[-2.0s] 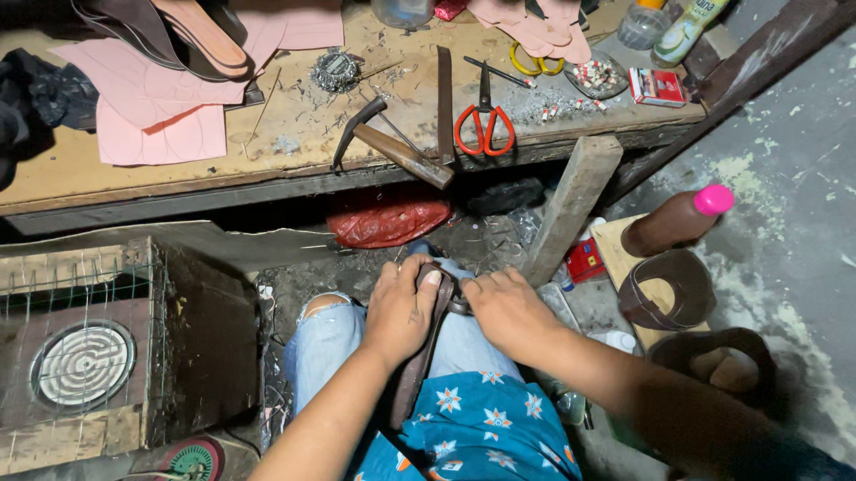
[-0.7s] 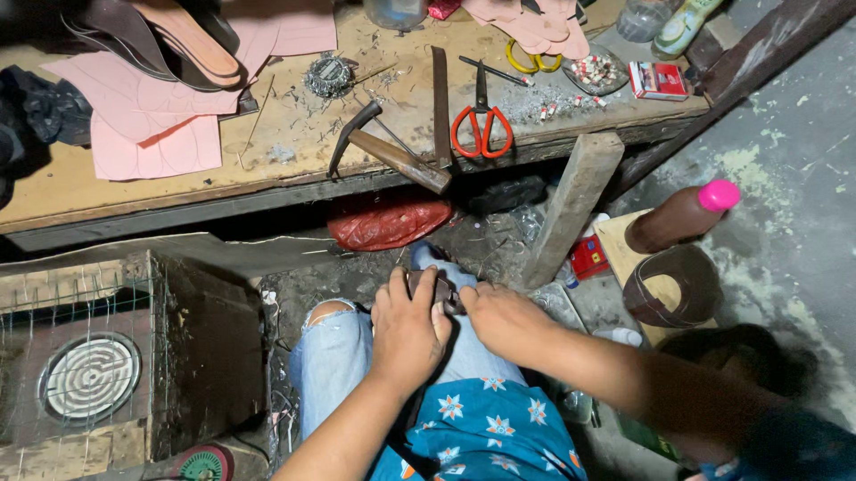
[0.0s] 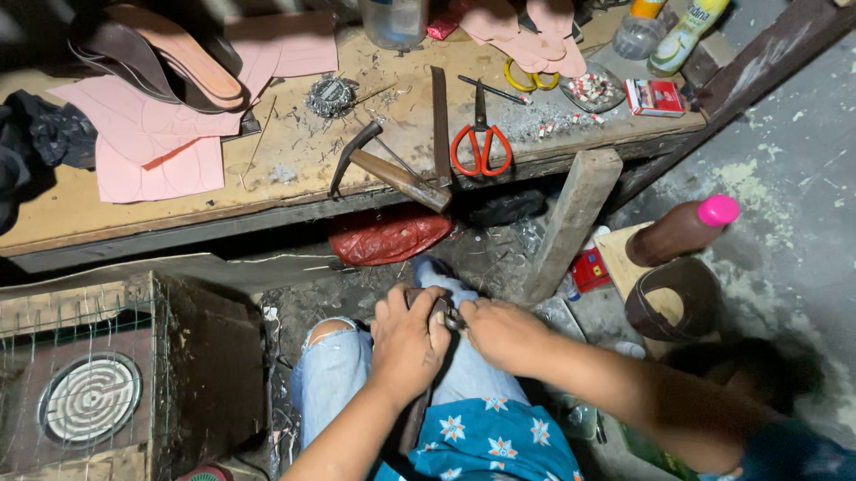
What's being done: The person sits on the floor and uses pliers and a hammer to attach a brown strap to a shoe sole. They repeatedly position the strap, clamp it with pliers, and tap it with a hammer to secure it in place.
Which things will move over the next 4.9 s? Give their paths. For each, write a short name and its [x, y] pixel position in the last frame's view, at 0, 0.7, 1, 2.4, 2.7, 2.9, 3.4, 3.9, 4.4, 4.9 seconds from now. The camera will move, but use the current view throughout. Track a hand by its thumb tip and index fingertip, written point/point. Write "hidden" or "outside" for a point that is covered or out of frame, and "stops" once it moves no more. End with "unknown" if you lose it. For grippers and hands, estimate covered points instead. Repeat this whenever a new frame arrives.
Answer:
brown shoe on a last: [423, 371] [428, 371] [423, 373] [404, 409] [405, 415] [402, 413] [402, 410] [397, 407] [391, 357] [384, 364]
metal pliers with gray handles: [473, 330] [481, 318] [476, 330] [447, 387] [444, 378] [438, 377] [439, 368] [478, 362] [491, 437] [491, 437]
left hand: [442, 325]/[442, 291] [450, 326]/[449, 294] [442, 321]/[445, 298] [399, 395]/[397, 353] [392, 401]/[393, 360] [389, 400]/[391, 359] [394, 394]/[396, 353] [393, 390]/[392, 350] [421, 357]/[427, 282] [439, 350]/[452, 306]
right hand: [467, 331]/[471, 317] [479, 343]/[487, 325] [466, 339]/[476, 326] [451, 420]/[445, 398] [447, 415]/[448, 387] [439, 404]/[445, 367] [448, 397]/[439, 365] [479, 370]/[477, 350] [474, 294]/[478, 271] [406, 191]/[419, 166]

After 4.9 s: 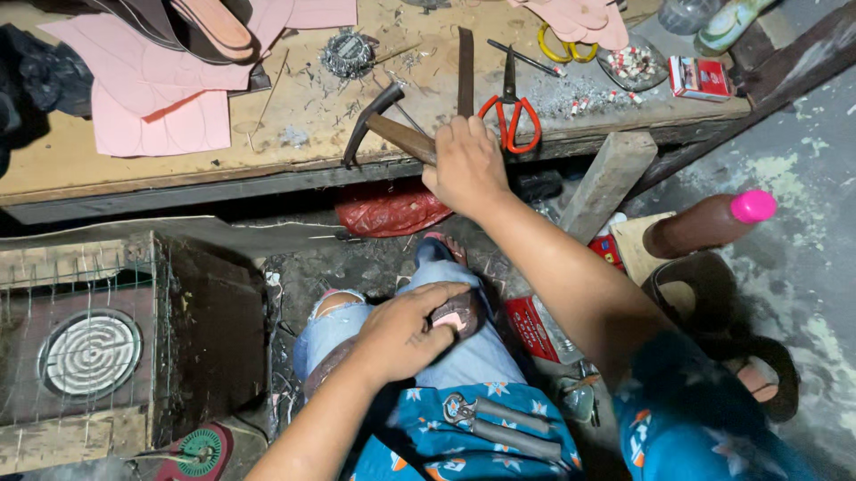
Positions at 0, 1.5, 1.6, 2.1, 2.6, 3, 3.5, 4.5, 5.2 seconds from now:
brown shoe on a last: [391, 342] [389, 343] [388, 340] [384, 330] [384, 326] [384, 329] [382, 330] [377, 327] [390, 317]
hammer with wooden handle: [405, 139] [499, 362] [494, 357] [560, 327] [518, 336] [542, 335] [502, 342] [504, 324] [543, 313]
left hand: [447, 332]/[464, 287] [455, 347]/[455, 289] [455, 354]/[441, 284] [440, 347]/[433, 296] [436, 344]/[425, 300] [434, 343]/[425, 303] [442, 344]/[419, 269] [457, 331]/[429, 292] [431, 329]/[372, 281]
right hand: [423, 164]/[439, 138] [483, 349]/[485, 334] [478, 341]/[476, 318] [534, 344]/[527, 315] [520, 353]/[525, 334] [528, 349]/[529, 321] [500, 343]/[516, 313] [514, 339]/[510, 300] [548, 344]/[546, 292]

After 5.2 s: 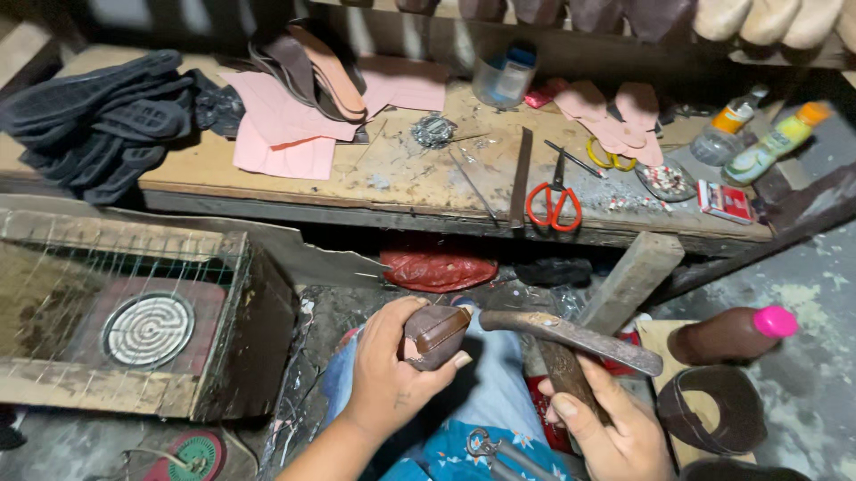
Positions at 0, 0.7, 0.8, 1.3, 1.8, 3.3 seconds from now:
brown shoe on a last: [431, 342] [391, 359] [388, 363] [376, 372] [369, 413] [349, 401]
hammer with wooden handle: [567, 371] [527, 393] [519, 386] [500, 371] [484, 334] [495, 361]
left hand: [463, 362]/[423, 305] [425, 370]/[380, 318] [423, 374]/[376, 322] [412, 386]/[360, 331] [326, 318]/[376, 321] [279, 311]/[298, 326]
right hand: [567, 407]/[571, 357] [504, 406]/[502, 355] [507, 409]/[501, 357] [511, 400]/[507, 354] [478, 363]/[475, 303] [429, 408]/[434, 340]

